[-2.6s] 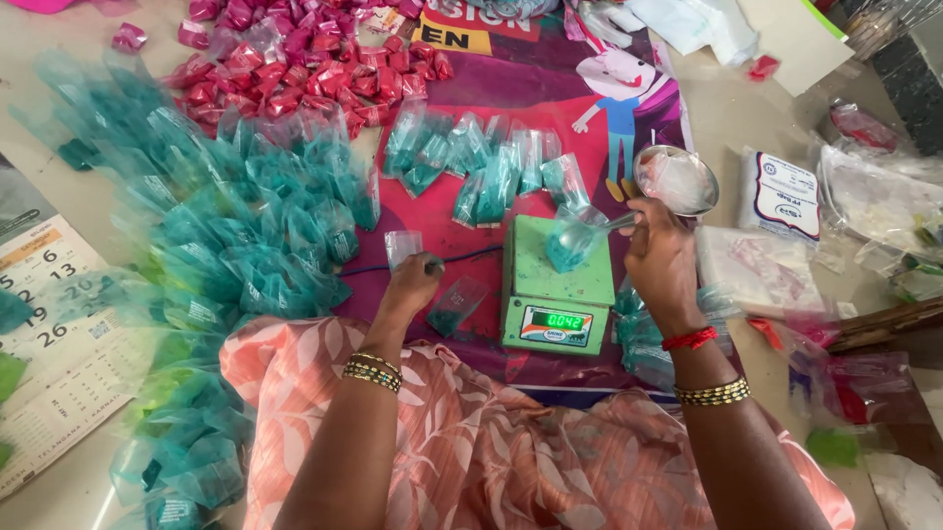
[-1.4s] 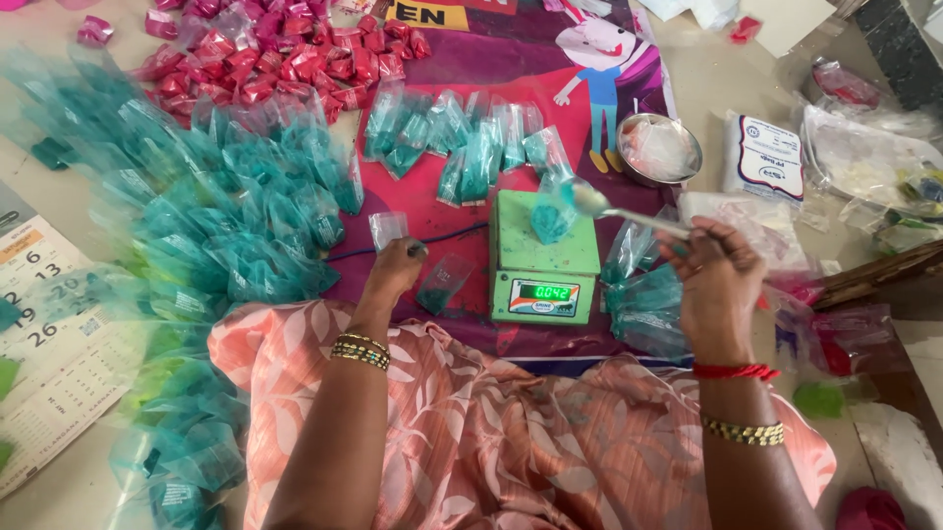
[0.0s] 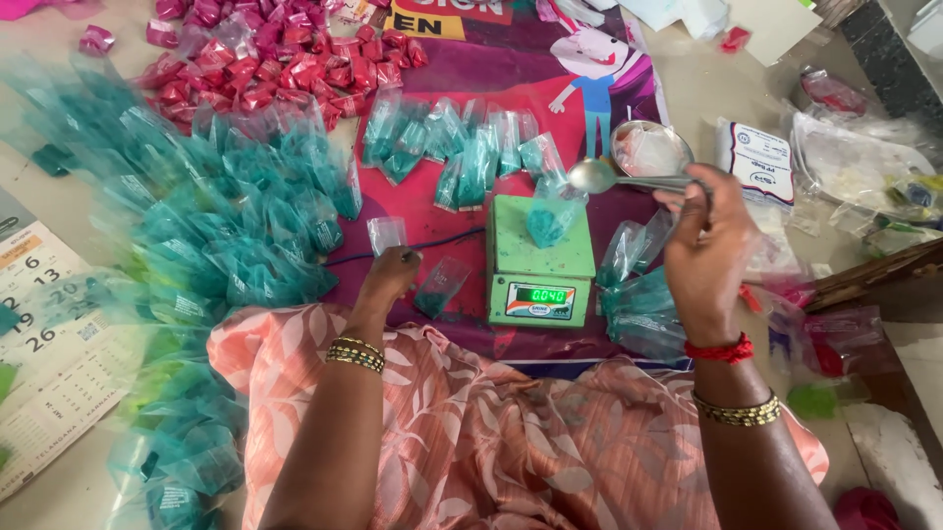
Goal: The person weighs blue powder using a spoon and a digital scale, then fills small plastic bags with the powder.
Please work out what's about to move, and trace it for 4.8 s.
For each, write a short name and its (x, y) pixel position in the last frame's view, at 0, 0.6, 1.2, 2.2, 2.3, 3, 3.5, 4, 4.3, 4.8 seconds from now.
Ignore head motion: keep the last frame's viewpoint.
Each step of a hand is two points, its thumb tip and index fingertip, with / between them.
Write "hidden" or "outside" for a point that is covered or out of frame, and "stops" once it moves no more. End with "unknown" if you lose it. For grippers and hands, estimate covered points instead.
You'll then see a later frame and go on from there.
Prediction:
metal spoon: (634, 181) (665, 237) (667, 253) (660, 256) (661, 256) (662, 251) (660, 252) (641, 249) stops
small bag of blue powder: (550, 215) (534, 200) hidden hidden hidden hidden hidden hidden hidden hidden
small bag of blue powder: (379, 132) (379, 132) (379, 132) (371, 138) (372, 115) (399, 162) (422, 203) (513, 224) (517, 235) (512, 234)
left hand: (419, 252)/(416, 267) (555, 233)/(547, 210) (352, 99)/(356, 102) (356, 133)/(353, 123) (360, 116)/(356, 101) (393, 165)/(391, 166) (421, 199)/(413, 195) (516, 233)/(511, 220) (520, 232)/(514, 210) (512, 239)/(511, 221)
right hand: (693, 187)/(690, 171) (723, 263)/(726, 254) (724, 273)/(726, 262) (719, 266)/(718, 260) (722, 265)/(722, 258) (723, 265)/(723, 260) (717, 267)/(715, 262) (695, 261)/(693, 253) (701, 262)/(699, 253) (704, 262)/(701, 254)

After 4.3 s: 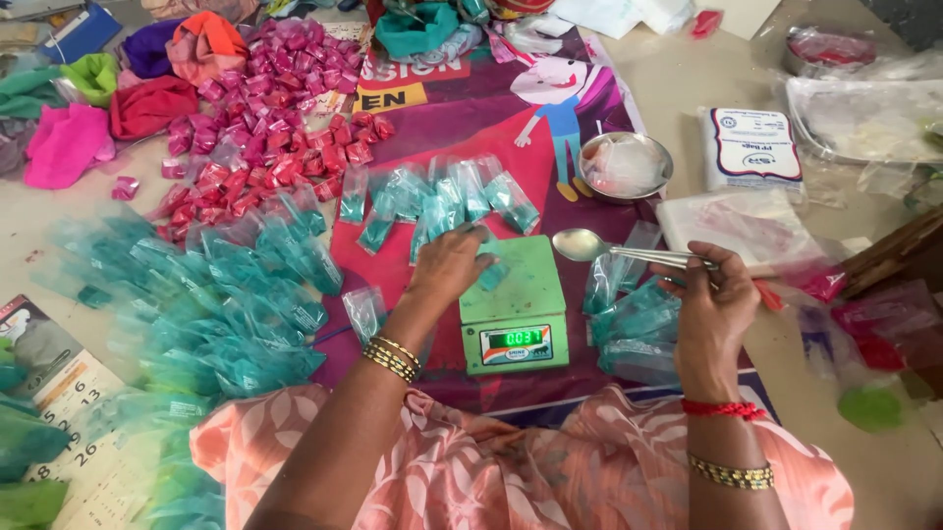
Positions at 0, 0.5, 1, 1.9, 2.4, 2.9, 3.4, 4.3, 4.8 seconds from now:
metal spoon: (626, 252) (628, 252) (515, 284) (439, 315) (457, 312) (468, 312) (481, 290) (474, 227) (551, 247)
small bag of blue powder: (491, 265) (492, 262) (482, 239) stops
clear bag with a little powder: (417, 338) (417, 338) (417, 338) (436, 329) (438, 323) (448, 318) (440, 305) stops
left hand: (496, 260)/(487, 239) (493, 268)/(490, 250) (386, 307)/(391, 311) (421, 302)/(434, 318) (422, 297)/(431, 317) (434, 310)/(443, 314) (425, 304)/(437, 311) (417, 295)/(433, 307) (415, 291)/(428, 305)
right hand: (691, 256)/(689, 247) (694, 256)/(690, 247) (574, 276)/(569, 266) (457, 303)/(450, 294) (473, 303)/(467, 295) (495, 304)/(489, 298) (542, 293)/(534, 288) (491, 227)/(486, 217) (620, 258)/(616, 247)

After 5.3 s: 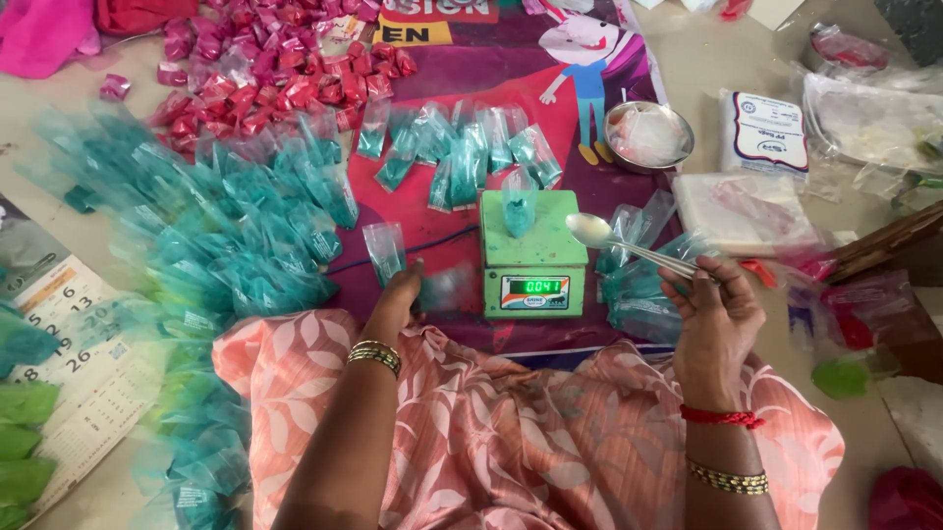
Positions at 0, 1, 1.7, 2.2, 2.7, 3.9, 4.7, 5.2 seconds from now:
metal spoon: (631, 247) (636, 256) (628, 267) (652, 353) (640, 335) (611, 274) (612, 270) (615, 266)
small bag of blue powder: (517, 203) (479, 174) hidden hidden hidden hidden hidden hidden
small bag of blue powder: (373, 130) (373, 130) (373, 130) (376, 126) (383, 116) (421, 209) (417, 195) (421, 212)
left hand: (417, 259)/(423, 283) (471, 158)/(466, 154) (391, 167)/(380, 158) (363, 139)/(342, 130) (364, 133)/(361, 129) (420, 191)/(402, 181) (415, 200)/(409, 199) (414, 215)/(417, 212)
right hand: (702, 270)/(698, 262) (702, 278)/(697, 270) (698, 286)/(694, 287) (793, 332)/(785, 323) (777, 314)/(771, 309) (678, 290)/(674, 281) (677, 284)/(673, 278) (676, 280)/(673, 274)

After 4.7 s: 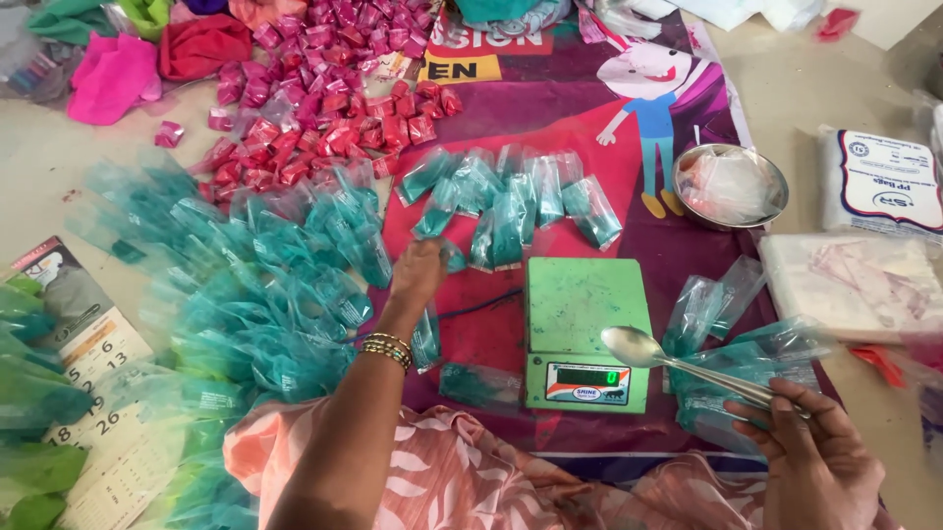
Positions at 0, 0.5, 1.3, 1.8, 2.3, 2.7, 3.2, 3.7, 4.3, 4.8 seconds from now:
metal spoon: (690, 368) (694, 365) (719, 356) (723, 360) (698, 353) (692, 349) (701, 361) (688, 360) (490, 314) (478, 330)
small bag of blue powder: (449, 256) (454, 274) (587, 304) (570, 297) stops
clear bag with a little powder: (426, 336) (426, 336) (426, 336) (426, 336) (408, 323) (405, 310) (418, 311) (431, 309) (451, 311) (454, 316)
left hand: (449, 254)/(443, 252) (449, 270)/(452, 266) (595, 284)/(580, 264) (530, 287)/(524, 262) (402, 294)/(395, 284) (414, 294)/(407, 284) (407, 278)/(402, 254) (426, 278)/(415, 266) (447, 310)/(456, 305) (449, 307)/(463, 300)
right hand: (784, 404)/(777, 390) (783, 399)/(777, 386) (812, 406)/(804, 390) (815, 410)/(808, 395) (783, 399)/(784, 385) (780, 395)/(781, 382) (786, 403)/(785, 387) (768, 393)/(769, 381) (531, 321)/(527, 305) (497, 331)/(489, 314)

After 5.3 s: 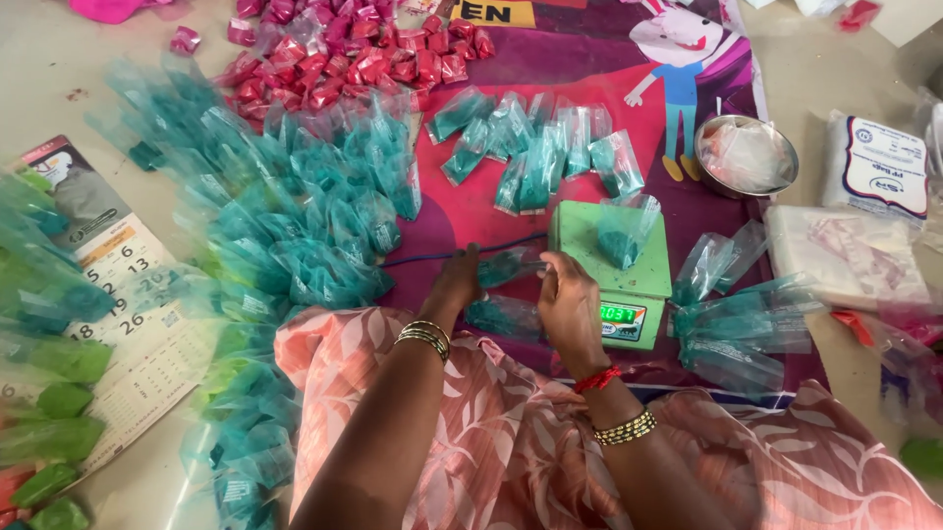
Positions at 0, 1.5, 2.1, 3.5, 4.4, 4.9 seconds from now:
metal spoon: (533, 268) (704, 188) (664, 214) (793, 252) (764, 263) (756, 271)
small bag of blue powder: (623, 234) (623, 234) (623, 234) (643, 238) hidden hidden
clear bag with a little powder: (504, 266) (502, 269) (503, 272) (491, 281) stops
left hand: (481, 292)/(474, 253) (464, 282)/(472, 255) (476, 294)/(474, 261) (636, 236)/(626, 205) (472, 235)/(473, 224) (411, 236)/(406, 208)
right hand: (551, 269)/(544, 255) (792, 199)/(791, 189) (699, 247)/(662, 220) (865, 302)/(874, 288) (852, 299)/(851, 286) (837, 310)/(840, 302)

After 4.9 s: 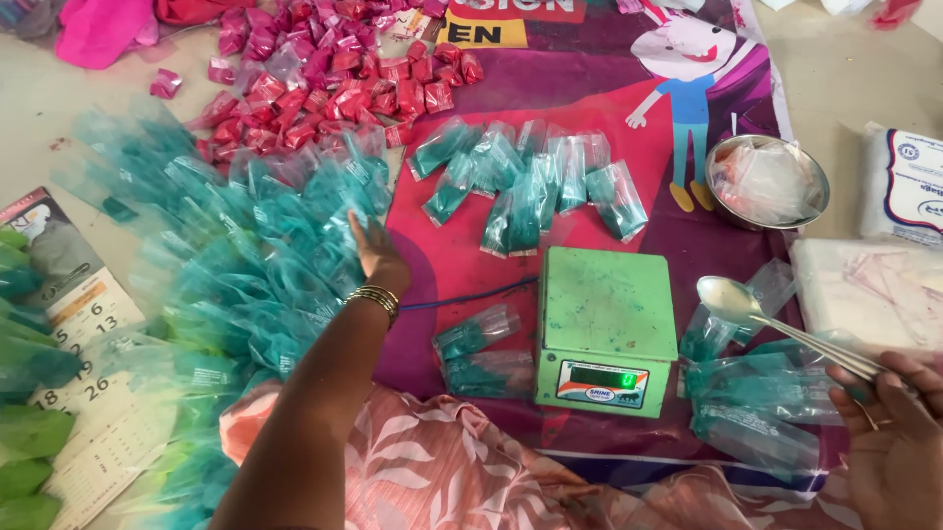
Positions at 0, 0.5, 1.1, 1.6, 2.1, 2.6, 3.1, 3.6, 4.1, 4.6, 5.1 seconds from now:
metal spoon: (784, 328) (779, 328) (765, 356) (751, 330) (765, 335) (758, 332) (761, 338) (755, 341) (752, 336) (762, 336) (764, 324)
small bag of blue powder: (439, 149) (456, 131) (446, 134) (459, 206) (461, 230) (442, 261) (462, 253) (588, 274) (589, 288) (593, 274) (593, 274)
left hand: (392, 279)/(388, 247) (436, 139)/(436, 134) (431, 120)/(433, 119) (438, 199)/(437, 197) (459, 218)/(455, 214) (433, 241)/(434, 243) (462, 248)/(461, 245) (595, 298)/(592, 284) (597, 300)/(605, 261) (506, 264)/(502, 238) (473, 282)/(466, 268)
right hand: (890, 386)/(893, 377) (883, 385)/(885, 377) (883, 408)/(874, 397) (861, 378)/(864, 378) (865, 383)/(862, 378) (857, 377)/(855, 369) (862, 380)/(854, 370) (847, 386)/(842, 371) (837, 377)/(832, 364) (848, 379)/(846, 366) (848, 364)/(849, 354)

